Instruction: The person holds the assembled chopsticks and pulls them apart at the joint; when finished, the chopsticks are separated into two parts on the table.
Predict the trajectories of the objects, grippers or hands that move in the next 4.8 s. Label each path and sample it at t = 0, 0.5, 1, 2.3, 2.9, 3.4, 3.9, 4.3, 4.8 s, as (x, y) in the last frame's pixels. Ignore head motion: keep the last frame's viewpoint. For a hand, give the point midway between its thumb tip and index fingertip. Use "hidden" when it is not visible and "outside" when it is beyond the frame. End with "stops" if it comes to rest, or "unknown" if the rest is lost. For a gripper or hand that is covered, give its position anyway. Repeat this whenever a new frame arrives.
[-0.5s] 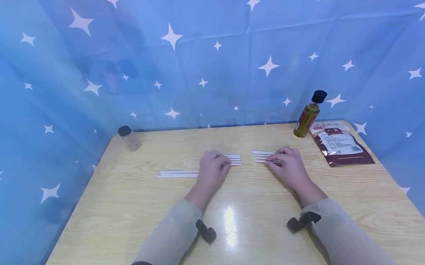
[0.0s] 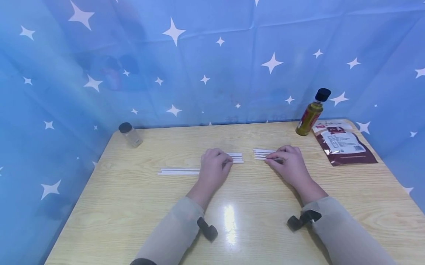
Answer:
left hand: (237, 161) (237, 161) (237, 161) (230, 160) (217, 162) (189, 166) (179, 170) stops
right hand: (272, 160) (273, 159) (275, 157) (250, 157) (231, 161) (215, 163) (203, 170) (204, 172) (206, 172)

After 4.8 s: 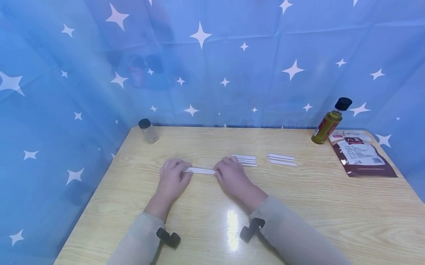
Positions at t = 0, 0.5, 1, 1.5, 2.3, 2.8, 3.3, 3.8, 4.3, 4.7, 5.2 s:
white chopstick half: (189, 170) (188, 170) (191, 169) (194, 170) (217, 172) (236, 169) (249, 170) (255, 169) (250, 166) stops
white chopstick half: (211, 172) (212, 171) (212, 169) (215, 170) (238, 171) (258, 170) (271, 171) (278, 171) (278, 170) (286, 166) (285, 166)
left hand: (197, 169) (197, 170) (198, 169) (201, 171) (222, 172) (240, 170) (253, 171) (259, 169) (254, 167) stops
right hand: (220, 172) (221, 171) (219, 169) (222, 171) (243, 172) (261, 172) (276, 172) (281, 172) (285, 171) (293, 168) (293, 168)

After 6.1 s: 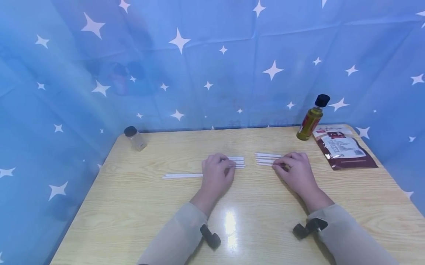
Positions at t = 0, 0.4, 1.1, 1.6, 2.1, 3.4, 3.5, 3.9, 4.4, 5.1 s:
white chopstick half: (178, 175) (178, 175) (178, 175) (178, 175) (178, 175) (170, 177) (170, 176) (167, 175) (166, 176) (163, 177)
left hand: (239, 166) (238, 167) (218, 170) (186, 174) (179, 176) (180, 176) stops
right hand: (279, 166) (276, 165) (252, 173) (241, 174) (222, 175) (200, 177) stops

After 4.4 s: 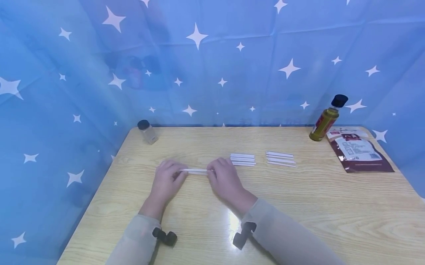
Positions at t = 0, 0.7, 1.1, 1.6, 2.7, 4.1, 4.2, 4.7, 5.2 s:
white chopstick half: (185, 170) (184, 171) (186, 171) (191, 172) (223, 172) (254, 171) (254, 171) stops
white chopstick half: (206, 171) (206, 171) (208, 171) (211, 172) (245, 173) (272, 172) stops
left hand: (193, 170) (194, 171) (197, 171) (202, 172) (229, 172) (257, 172) stops
right hand: (213, 171) (211, 172) (213, 172) (217, 173) (250, 173) (275, 173) (275, 173) (273, 174) (272, 176)

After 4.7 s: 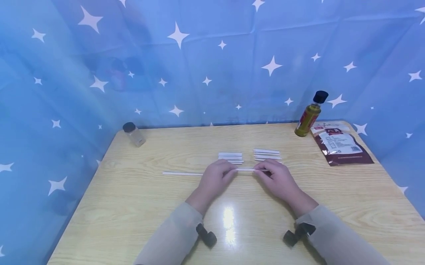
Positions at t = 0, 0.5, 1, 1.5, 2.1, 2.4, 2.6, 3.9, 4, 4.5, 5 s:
white chopstick half: (257, 170) (256, 171) (256, 170) (258, 171) (263, 169) (266, 164) stops
left hand: (244, 171) (243, 172) (243, 172) (244, 174) (241, 172) (242, 170) (240, 167) (238, 165) (238, 165) (237, 163) (240, 166)
right hand: (260, 171) (259, 173) (260, 172) (261, 173) (264, 171) (268, 165) (270, 164) (270, 162) (270, 162) (269, 163) (263, 163)

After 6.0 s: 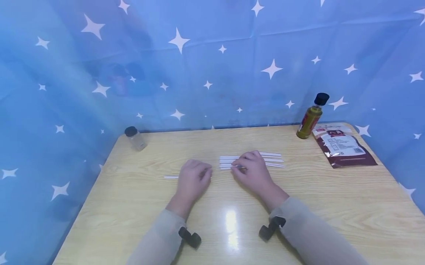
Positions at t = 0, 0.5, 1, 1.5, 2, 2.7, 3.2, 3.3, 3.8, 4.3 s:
white two-piece chopstick: (174, 177) (174, 177) (180, 178) (182, 179) (183, 178) (185, 176) (193, 177) (197, 177) (216, 176) (232, 176)
left hand: (216, 168) (195, 172) (185, 179) (188, 180) (190, 179) (191, 179) (198, 178) (201, 178) (217, 175) (229, 174)
right hand: (238, 167) (219, 171) (209, 174) (208, 179) (206, 179) (211, 177) (217, 177) (220, 176) (238, 174) (251, 173)

